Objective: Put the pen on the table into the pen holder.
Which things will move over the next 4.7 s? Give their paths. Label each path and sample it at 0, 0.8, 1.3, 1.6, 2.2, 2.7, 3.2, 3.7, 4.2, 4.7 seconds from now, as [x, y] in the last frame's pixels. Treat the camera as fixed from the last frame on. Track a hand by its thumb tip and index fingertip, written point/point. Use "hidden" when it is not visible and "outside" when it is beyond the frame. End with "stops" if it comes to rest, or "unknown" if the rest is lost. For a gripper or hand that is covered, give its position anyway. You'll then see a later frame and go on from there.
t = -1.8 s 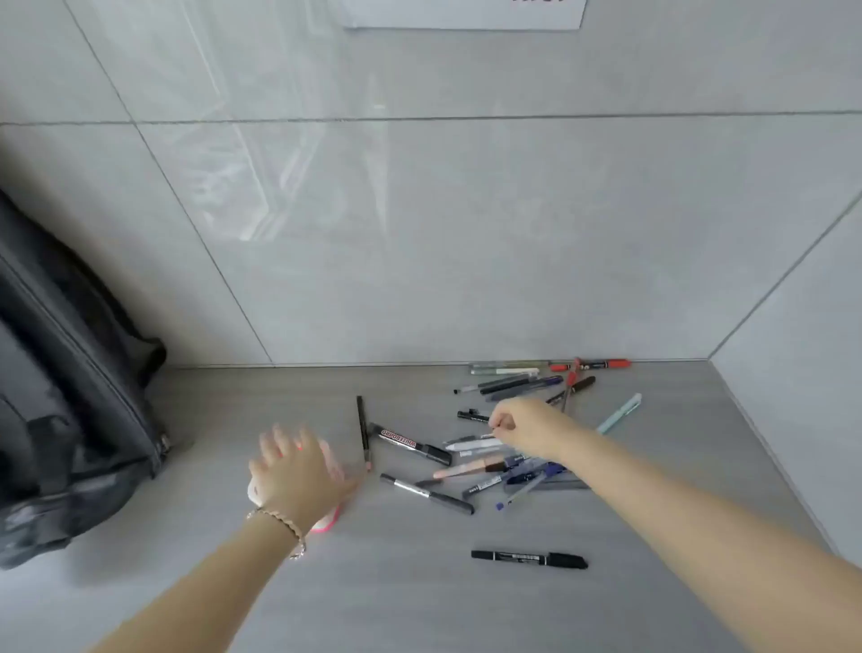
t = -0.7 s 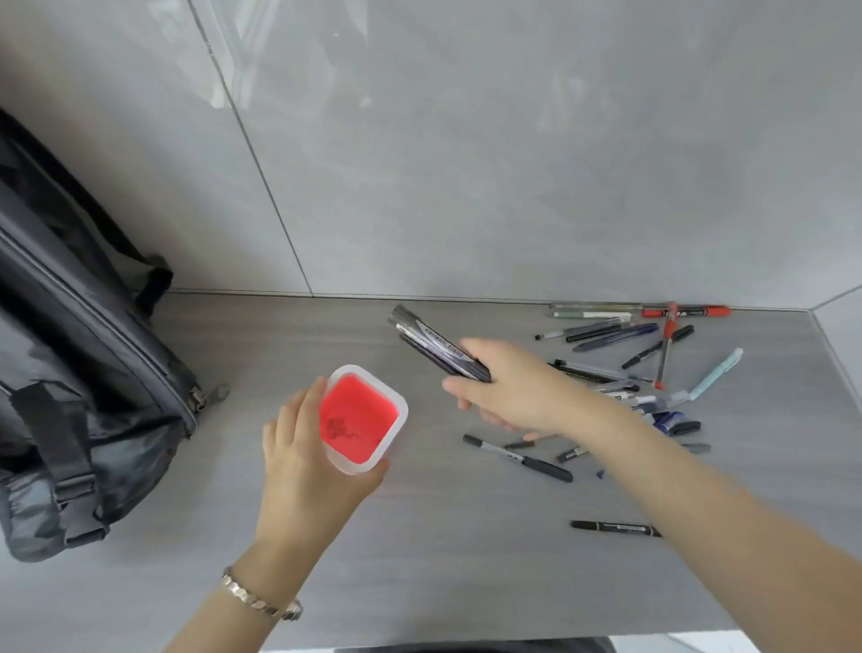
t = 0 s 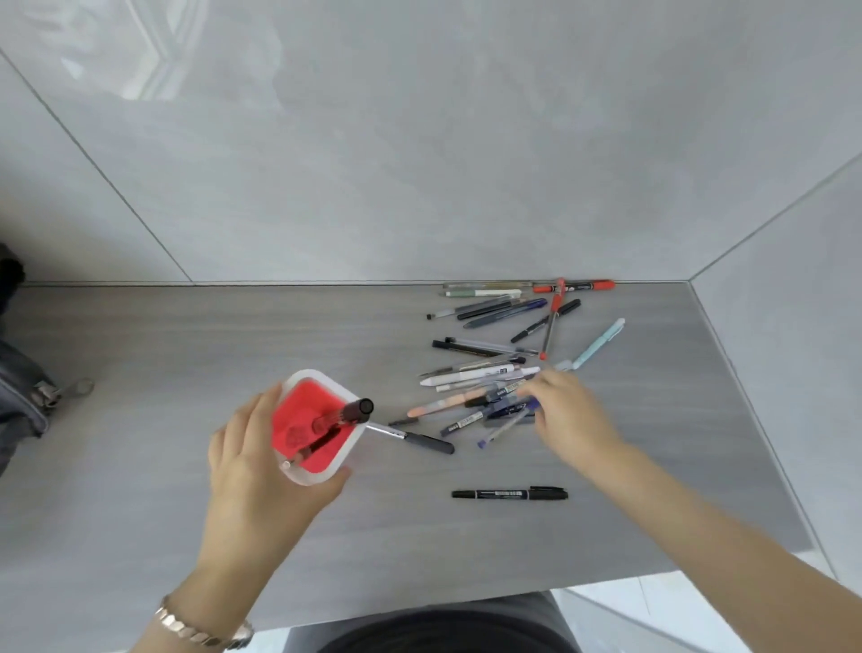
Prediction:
white and red pen holder: [315, 427] [371, 448] [375, 439] [310, 444] [356, 459] [404, 458] [438, 462] [599, 414] [607, 394] [551, 402]
blue-capped clear pen: [509, 424] [438, 419] [500, 473] stops
silver and black pen: [408, 436] [408, 436] [403, 436] [400, 436] [509, 483] [452, 451] [626, 406] stops
black twin-tip marker: [510, 494] [510, 494] [510, 494] [510, 494] [509, 493] [486, 460] hidden hidden hidden hidden
white pens: [469, 373] [469, 373] [469, 373] [469, 373] [469, 373] [469, 373] [469, 373] [469, 373] [481, 360] [522, 344]
left hand: [345, 481]/[293, 384] [404, 493]/[341, 399] [409, 488]/[354, 398] [353, 484]/[281, 403] [393, 506]/[332, 416] [429, 509]/[383, 411] [471, 515]/[420, 407] [514, 406]/[499, 354] [462, 363]/[468, 348] [548, 361]/[570, 340]
right hand: [541, 408]/[515, 392] [474, 400]/[492, 429] [426, 406]/[422, 373] [442, 447]/[433, 429] [532, 499]/[534, 475] [495, 457]/[526, 475] [478, 502]/[490, 374] [566, 453]/[625, 390] [578, 418]/[637, 361] [520, 443]/[557, 364]

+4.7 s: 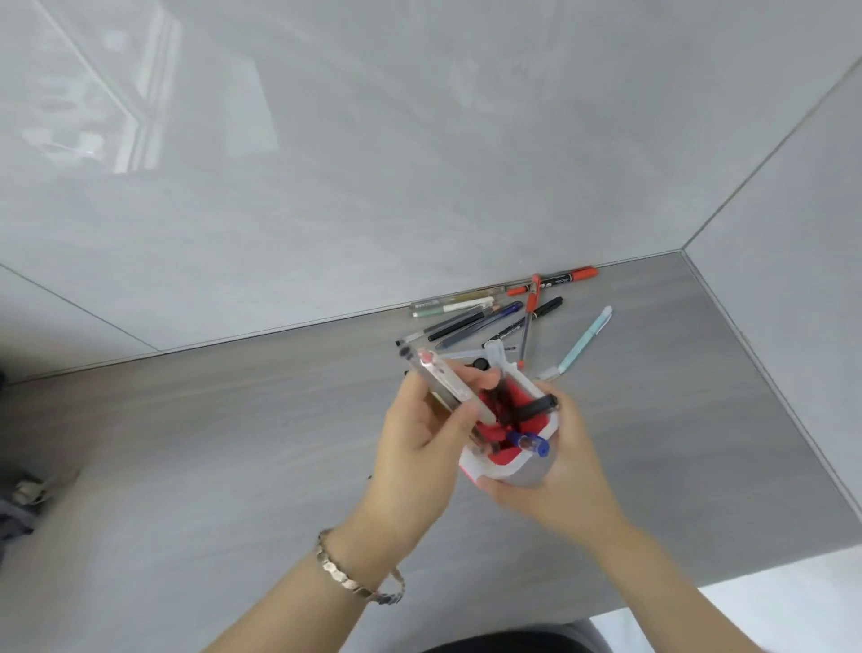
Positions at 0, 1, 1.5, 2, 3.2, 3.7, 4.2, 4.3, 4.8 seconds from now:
white and red pen holder: [513, 431] [605, 453] [553, 465] [496, 479] [499, 486] [642, 453] [595, 438] [569, 442] [507, 479]
white pens: [453, 384] [576, 416] [576, 416] hidden hidden hidden hidden hidden hidden
peach pen: [445, 420] [452, 416] [358, 384] [425, 372] [466, 469] [562, 421] [562, 421] [562, 421] hidden
black marker and gray pen: [504, 442] [504, 442] [504, 442] [504, 442] [504, 442] [529, 417] [459, 395] [408, 390] [476, 428]
left hand: [481, 400]/[489, 381] [429, 443]/[419, 420] [370, 424]/[386, 417] [464, 427]/[460, 418] [460, 461]/[484, 409] [513, 427]/[505, 397] [446, 434]/[456, 429] [417, 424]/[432, 404] [489, 452]/[497, 432]
right hand: [480, 486]/[512, 390] [583, 507]/[620, 420] [527, 516]/[572, 437] [459, 535]/[487, 429] [464, 542]/[496, 442] [597, 495]/[647, 416] [560, 485]/[605, 408] [539, 492]/[580, 409] [462, 536]/[491, 433]

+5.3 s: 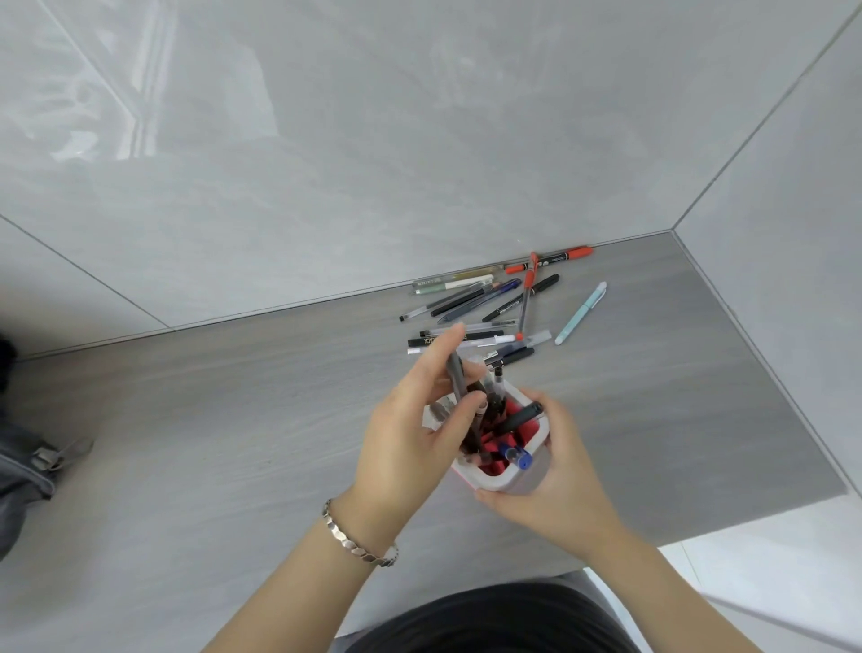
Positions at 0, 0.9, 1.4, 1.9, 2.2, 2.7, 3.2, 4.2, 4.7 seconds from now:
white and red pen holder: [502, 438] [594, 397] [536, 417] [490, 447] [507, 447] [499, 452] [488, 447] [493, 449] [501, 445]
black marker and gray pen: [465, 397] [564, 378] [564, 378] hidden hidden hidden hidden hidden hidden
black twin-tip marker: [512, 357] [508, 361] [380, 375] [418, 389] [476, 396] [455, 372] [455, 372] [446, 406] hidden
frosted-cap gel pen: [519, 346] [516, 349] [361, 324] [370, 353] [418, 372] [380, 409] [449, 433] hidden hidden
left hand: [478, 395]/[472, 325] [489, 371]/[488, 349] [373, 361]/[396, 346] [434, 397]/[426, 382] [469, 404]/[464, 401] [329, 356]/[356, 344] [469, 427]/[438, 356] [449, 409]/[458, 347] [482, 449]/[489, 389]
right hand: [468, 492]/[504, 392] [560, 445]/[604, 374] [516, 470]/[546, 386] [457, 499]/[491, 399] [463, 501]/[505, 401] [479, 503]/[513, 404] [463, 502]/[493, 402] [470, 505]/[500, 408] [470, 506]/[499, 406]

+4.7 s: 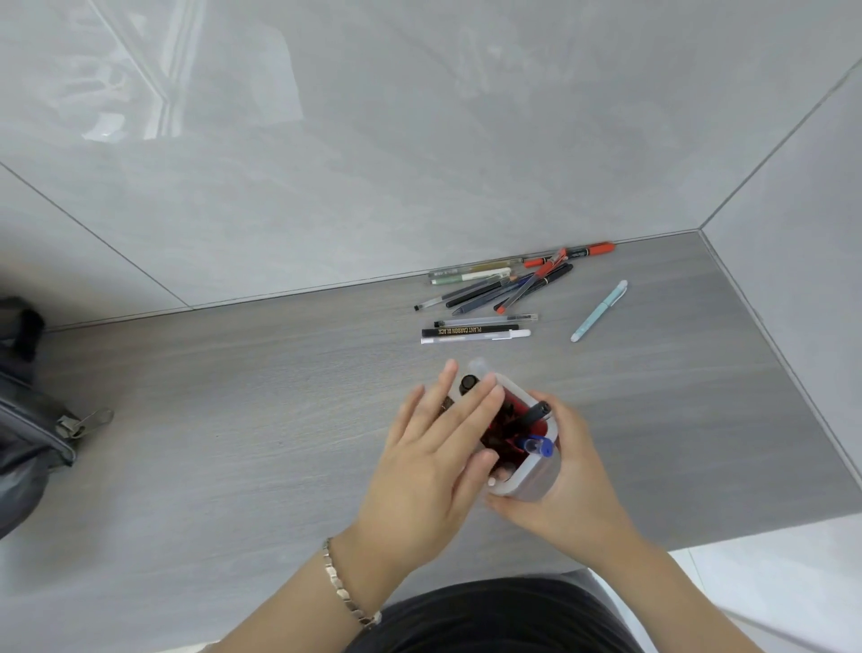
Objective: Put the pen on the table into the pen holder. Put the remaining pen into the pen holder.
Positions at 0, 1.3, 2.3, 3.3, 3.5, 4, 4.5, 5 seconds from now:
white and red pen holder: [512, 438] [403, 376] [400, 378] [399, 377] [393, 382] [388, 382] [397, 383] [422, 342]
black pen with gold lettering: [470, 330] [505, 356] [415, 360] [415, 360] [415, 360] hidden hidden hidden
slim white pen: [475, 337] [503, 364] [443, 343] stops
red gel pen: [532, 279] [532, 279] [532, 279] [483, 325] [513, 318] [470, 351] [433, 380] [433, 380]
thin clear pen: [486, 320] [486, 320] [486, 320] [476, 328] [488, 315] [423, 357] hidden hidden
left hand: [493, 440]/[503, 381] [444, 394]/[370, 314] [428, 410]/[379, 325] [422, 416]/[368, 326] [417, 419]/[347, 330] [414, 413]/[351, 332] [431, 410]/[358, 334] [459, 365]/[394, 288]
right hand: [477, 496]/[512, 398] [520, 375]/[517, 380] [483, 289]/[465, 272] [504, 329]/[506, 319] [517, 336]/[515, 335] [418, 348]/[426, 352] [426, 322]/[418, 308] [609, 299]/[630, 281]

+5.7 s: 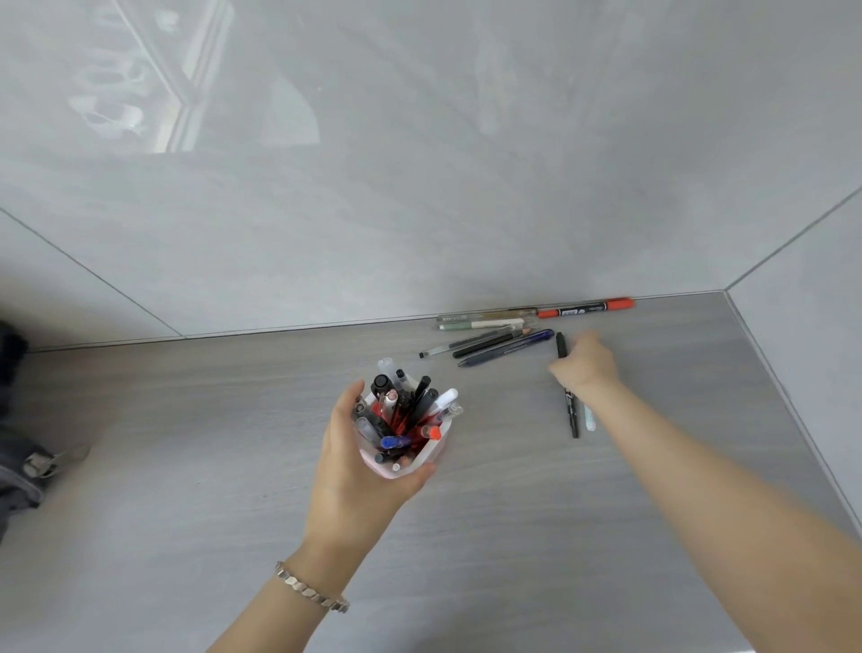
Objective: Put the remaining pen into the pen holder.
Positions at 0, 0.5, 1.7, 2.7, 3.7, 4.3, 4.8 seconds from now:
white and red pen holder: [403, 435] [410, 442] [416, 438] [419, 441] [424, 451] [423, 444] [423, 444]
light teal pen: [587, 411] [486, 431] [512, 413] [428, 447] hidden hidden hidden
black twin-tip marker: [567, 385] [451, 427] [428, 445] hidden hidden hidden hidden
dark blue pen: [506, 349] [506, 349] [506, 349] [497, 353] [571, 412] [450, 404] [516, 432]
black gel pen: [485, 345] [485, 345] [485, 345] [483, 346] [513, 461] [434, 430] hidden
left hand: [439, 467]/[374, 382] [443, 484]/[374, 396] [437, 487]/[370, 398] [435, 485]/[371, 397] [436, 422]/[434, 385] [431, 423]/[435, 367] [434, 405]/[425, 366]
right hand: [563, 366]/[579, 346] [457, 422]/[444, 376] [554, 362]/[527, 358] [531, 350]/[519, 334] [548, 440]/[555, 459] [433, 401]/[432, 386] [528, 449]/[496, 429]

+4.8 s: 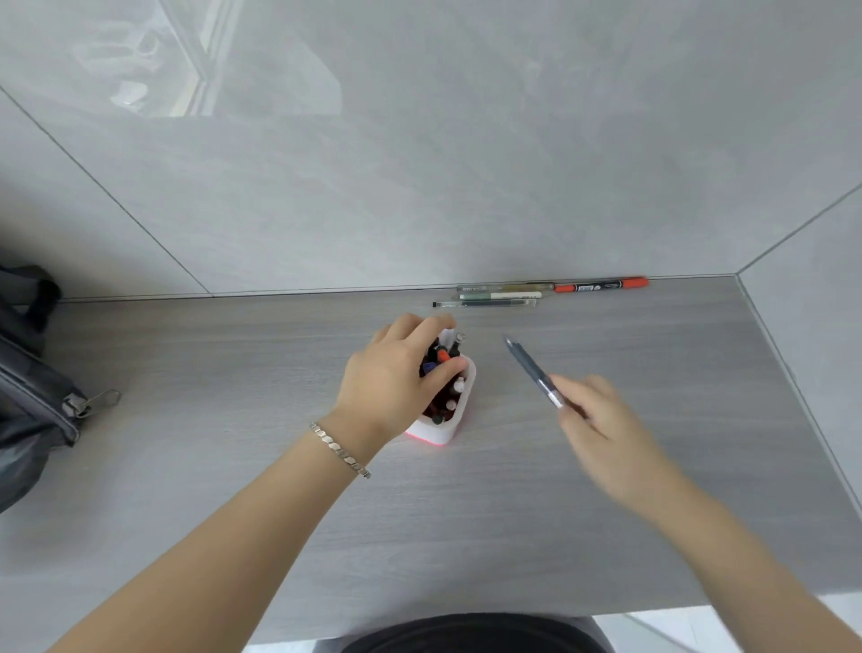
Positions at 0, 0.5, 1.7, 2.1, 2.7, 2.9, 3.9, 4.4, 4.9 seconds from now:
dark blue pen: [543, 380] [484, 384] hidden hidden hidden hidden hidden hidden hidden
clear gel pen with black ink: [483, 303] [483, 303] [505, 317] [581, 387] [465, 357] hidden hidden hidden hidden
green and white pen: [500, 295] [500, 295] [500, 313] [574, 399] [461, 387] hidden hidden hidden hidden
red and black marker: [601, 285] [601, 285] [601, 285] [601, 285] [601, 285] [601, 285] [598, 285] [578, 292] [526, 304]
clear olive pen: [505, 287] [505, 287] [505, 287] [505, 287] [505, 287] [505, 287] [505, 287] [505, 287] [501, 306]
left hand: [463, 355]/[455, 320] [458, 351]/[451, 317] [460, 373]/[452, 321] [458, 374]/[452, 318] [454, 375]/[452, 319] [450, 373]/[451, 317] [457, 371]/[455, 319] [455, 365]/[455, 321] [453, 359]/[461, 310]
right hand: [551, 399]/[522, 379] [482, 352]/[467, 351] [520, 337]/[520, 333] [593, 390]/[594, 391] [471, 325]/[455, 342] [442, 365]/[445, 350] [615, 306]/[603, 283] [596, 307]/[589, 295] [533, 315]/[536, 314]

